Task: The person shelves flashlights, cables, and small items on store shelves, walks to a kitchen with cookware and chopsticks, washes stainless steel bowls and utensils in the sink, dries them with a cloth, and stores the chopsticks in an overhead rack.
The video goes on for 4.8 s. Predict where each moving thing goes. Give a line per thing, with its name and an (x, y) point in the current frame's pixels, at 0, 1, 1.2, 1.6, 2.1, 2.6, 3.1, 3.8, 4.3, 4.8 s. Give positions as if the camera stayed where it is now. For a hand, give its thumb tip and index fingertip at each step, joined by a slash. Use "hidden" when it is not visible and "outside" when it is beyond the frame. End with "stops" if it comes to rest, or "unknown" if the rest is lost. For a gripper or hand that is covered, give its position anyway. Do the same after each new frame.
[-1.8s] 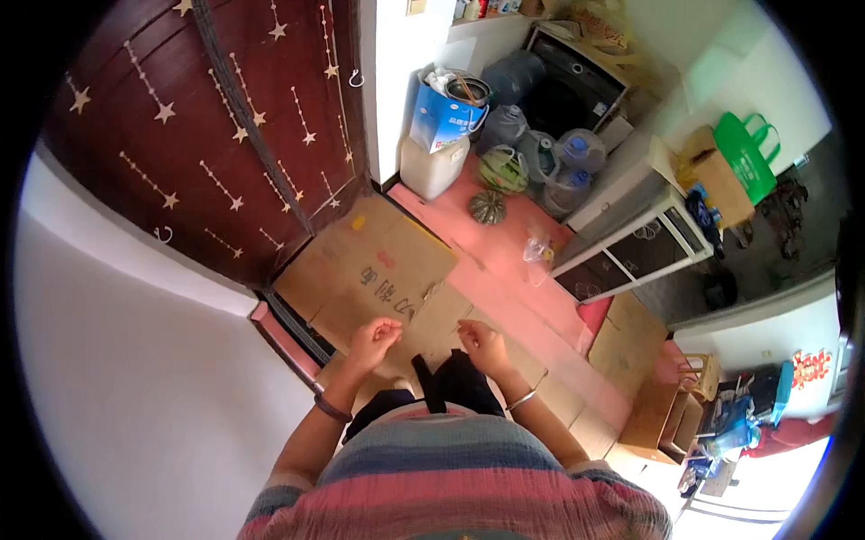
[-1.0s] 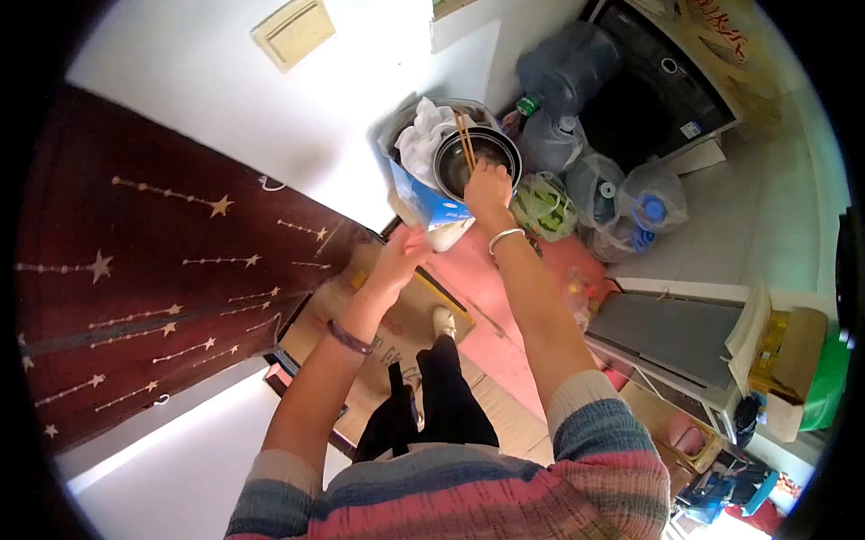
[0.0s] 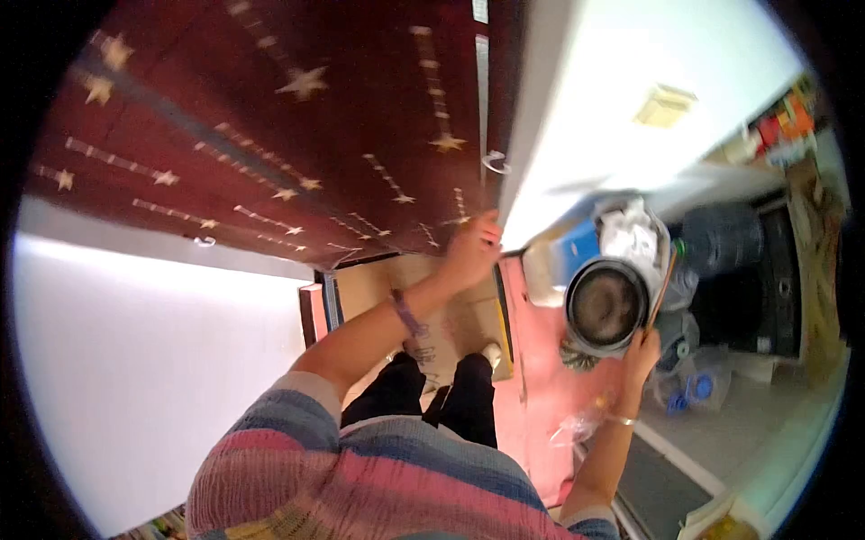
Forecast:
small stainless steel bowl: (605, 304) (324, 246) (320, 203) (351, 113) (435, 32) (448, 7) outside outside outside outside
large stainless steel bowl: (607, 308) (326, 249) (322, 207) (353, 114) (436, 34) (450, 9) outside outside outside outside
pair of wooden chopsticks: (660, 297) hidden hidden (310, 38) outside outside outside outside outside outside
dark red wooden door: (284, 135) (280, 89) (257, 88) (210, 32) outside (230, 63) (353, 33) hidden hidden hidden
sheer door curtain with gold stars: (264, 155) (222, 96) (211, 103) (406, 1) (406, 1) hidden hidden hidden hidden hidden
left hand: (495, 246)/(495, 217) (283, 44)/(266, 44) (309, 7)/(306, 5) outside outside (370, 30)/(367, 31) (365, 12)/(360, 19) outside outside outside
right hand: (637, 331)/(640, 329) (347, 216)/(354, 216) (338, 171)/(346, 171) (369, 90)/(372, 88) (445, 28)/(448, 36) outside/(469, 4) outside outside outside outside

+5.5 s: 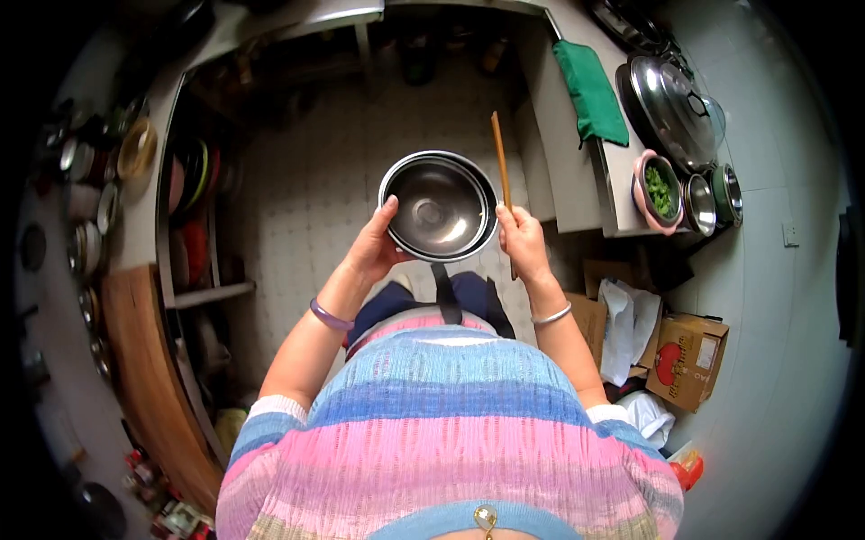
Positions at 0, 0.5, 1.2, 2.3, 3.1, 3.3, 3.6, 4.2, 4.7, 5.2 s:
small stainless steel bowl: (437, 207) (466, 15) outside outside outside outside outside outside stops
large stainless steel bowl: (438, 207) (458, 25) outside outside outside outside outside outside stops
pair of wooden chopsticks: (504, 189) (497, 33) outside outside hidden hidden hidden outside outside outside
left hand: (393, 197)/(415, 199) (441, 5)/(434, 16) outside outside outside outside outside outside outside outside
right hand: (498, 209)/(495, 222) (496, 42)/(494, 47) outside outside outside outside outside outside outside outside

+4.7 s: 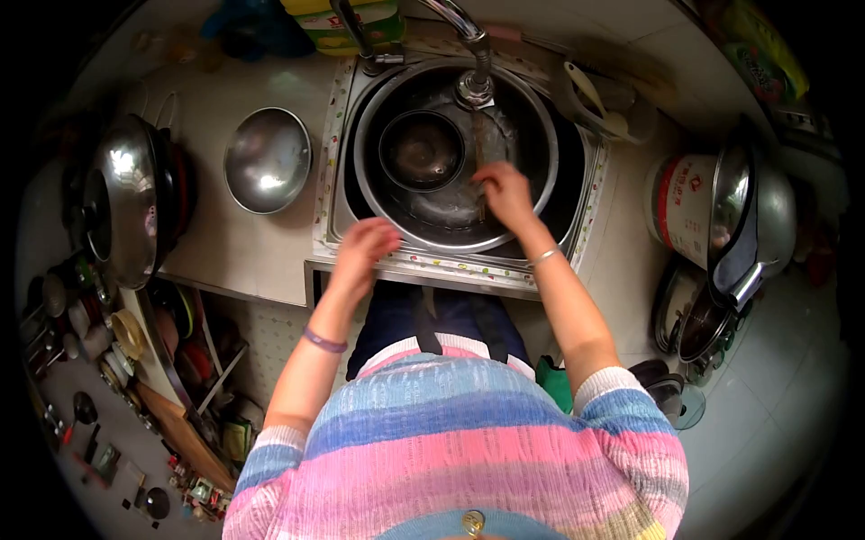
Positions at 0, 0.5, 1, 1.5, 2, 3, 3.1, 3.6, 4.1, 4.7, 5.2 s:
small stainless steel bowl: (420, 150) (420, 150) (420, 150) (420, 150) (420, 150) (419, 156) (428, 157) (450, 158) (447, 135) (429, 145) (432, 127)
pair of wooden chopsticks: (480, 165) (490, 172) (486, 185) (470, 155) (490, 152) (301, 246) (295, 238) (286, 221) stops
gray dishcloth: hidden hidden (494, 153) (514, 158) (502, 170) (428, 150) (423, 145) (452, 148) (445, 153) (447, 148) (440, 141)
left hand: (382, 226)/(383, 217) (497, 197)/(497, 189) (487, 184)/(490, 181) (484, 177)/(488, 173) (491, 189)/(498, 192) (301, 274)/(294, 273) (297, 264)/(284, 257) (434, 175)/(420, 162) (427, 155)/(417, 134) (410, 133)/(400, 122) (417, 135)/(401, 124)
right hand: (490, 183)/(481, 177) (500, 175)/(499, 152) (493, 160)/(494, 148) (511, 161)/(518, 156) (512, 175)/(507, 163) (434, 172)/(420, 139) (433, 181)/(419, 157) (467, 159)/(460, 148) (451, 189)/(439, 165) (459, 173)/(443, 161) (444, 174)/(429, 160)

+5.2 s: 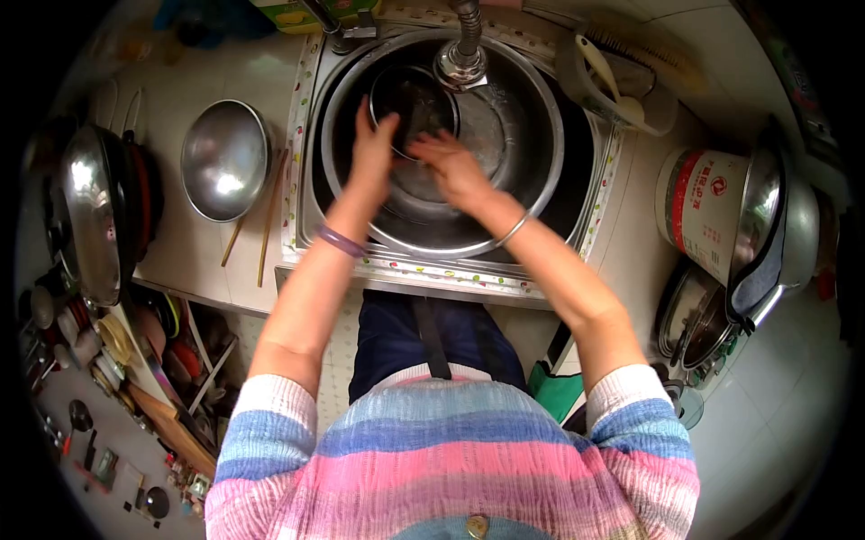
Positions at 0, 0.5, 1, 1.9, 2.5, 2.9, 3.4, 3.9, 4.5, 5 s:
small stainless steel bowl: (414, 112) (404, 133) (414, 139) (415, 146) (417, 148) (423, 131) (403, 117) (442, 128) (435, 170) (541, 199)
gray dishcloth: (423, 128) (467, 130) (380, 124) (432, 153) (411, 109) (444, 149) (473, 148) (445, 138) (485, 150) (476, 166)
left hand: (394, 122)/(377, 109) (379, 110)/(369, 105) (373, 116)/(377, 117) (398, 149)/(385, 106) (401, 136)/(389, 101) (399, 146)/(374, 94) (384, 126)/(358, 99) (425, 163)/(431, 165) (447, 210)/(456, 221) (521, 211)/(524, 216)
right hand: (428, 167)/(409, 150) (472, 137)/(470, 125) (381, 146)/(381, 138) (443, 164)/(440, 169) (440, 110)/(444, 101) (431, 161)/(433, 164) (463, 166)/(464, 153) (440, 162)/(436, 130) (471, 129)/(459, 132) (464, 203)/(470, 176)

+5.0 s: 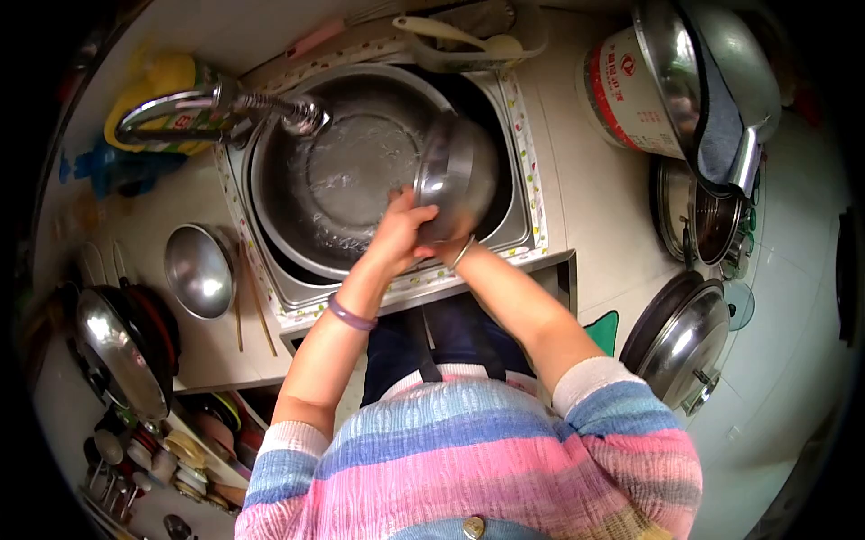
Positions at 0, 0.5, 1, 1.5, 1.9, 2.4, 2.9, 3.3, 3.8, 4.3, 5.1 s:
small stainless steel bowl: (454, 177) (572, 170) stops
large stainless steel bowl: (199, 270) (199, 270) (199, 270) (238, 235) (321, 169) (332, 162) (331, 170) (333, 168) (331, 168) (324, 172) (331, 171)
gray dishcloth: (391, 178) (391, 195) (382, 181) (377, 188) (398, 169) (352, 164) (352, 189) (354, 183) (360, 165) (349, 176) (361, 160)
left hand: (428, 200)/(436, 202) (541, 169)/(528, 153) (248, 237)/(278, 222) (256, 276)/(246, 259) (310, 206)/(281, 191) (316, 200)/(306, 185) (312, 201)/(302, 188) (313, 200)/(299, 186) (311, 197)/(297, 185) (308, 196)/(297, 184) (313, 204)/(301, 190)
right hand: (395, 214)/(390, 189) (400, 206)/(386, 191) (396, 188)/(380, 176) (396, 184)/(380, 172) (397, 175)/(390, 167) (363, 187)/(338, 168) (373, 199)/(342, 185) (374, 208)/(344, 195) (369, 186)/(347, 179) (361, 203)/(331, 185) (376, 202)/(352, 184)

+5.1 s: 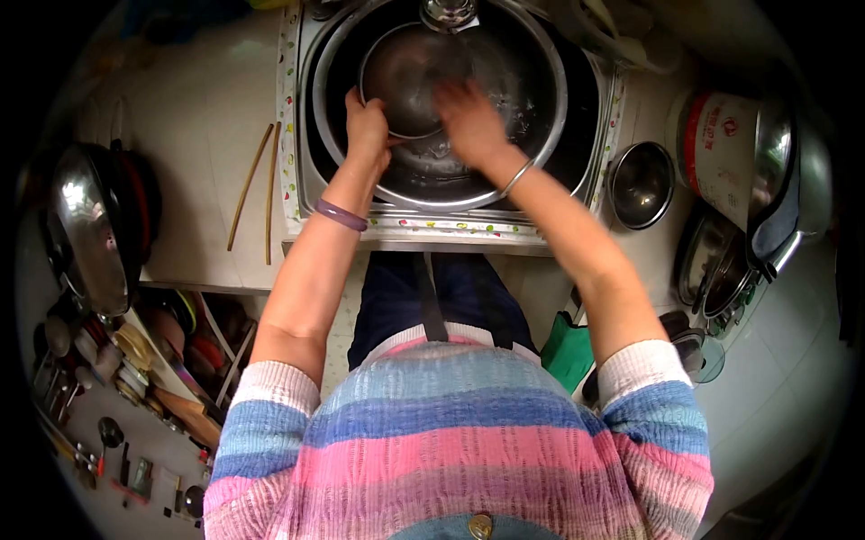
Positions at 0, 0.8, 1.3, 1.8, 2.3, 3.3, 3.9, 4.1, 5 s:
large stainless steel bowl: (415, 81) (411, 89) (406, 85) (420, 99) (407, 88) (408, 99) (416, 79) (447, 90) (391, 128)
gray dishcloth: (449, 84) (450, 93) (430, 107) (440, 59) (428, 102) (455, 109) (473, 112) (456, 75) (471, 107)
left hand: (380, 108)/(367, 89) (373, 102)/(366, 89) (383, 102)/(365, 96) (382, 130)/(371, 94) (386, 128)/(363, 94) (377, 140)/(353, 86) (416, 115)/(417, 116) (425, 141)/(426, 141) (427, 165)/(456, 179)
right hand: (447, 132)/(428, 104) (449, 125)/(431, 112) (431, 137)/(416, 119) (465, 89)/(439, 68) (431, 123)/(420, 94) (457, 130)/(441, 120) (471, 124)/(461, 96) (430, 108)/(424, 73) (469, 111)/(476, 96)

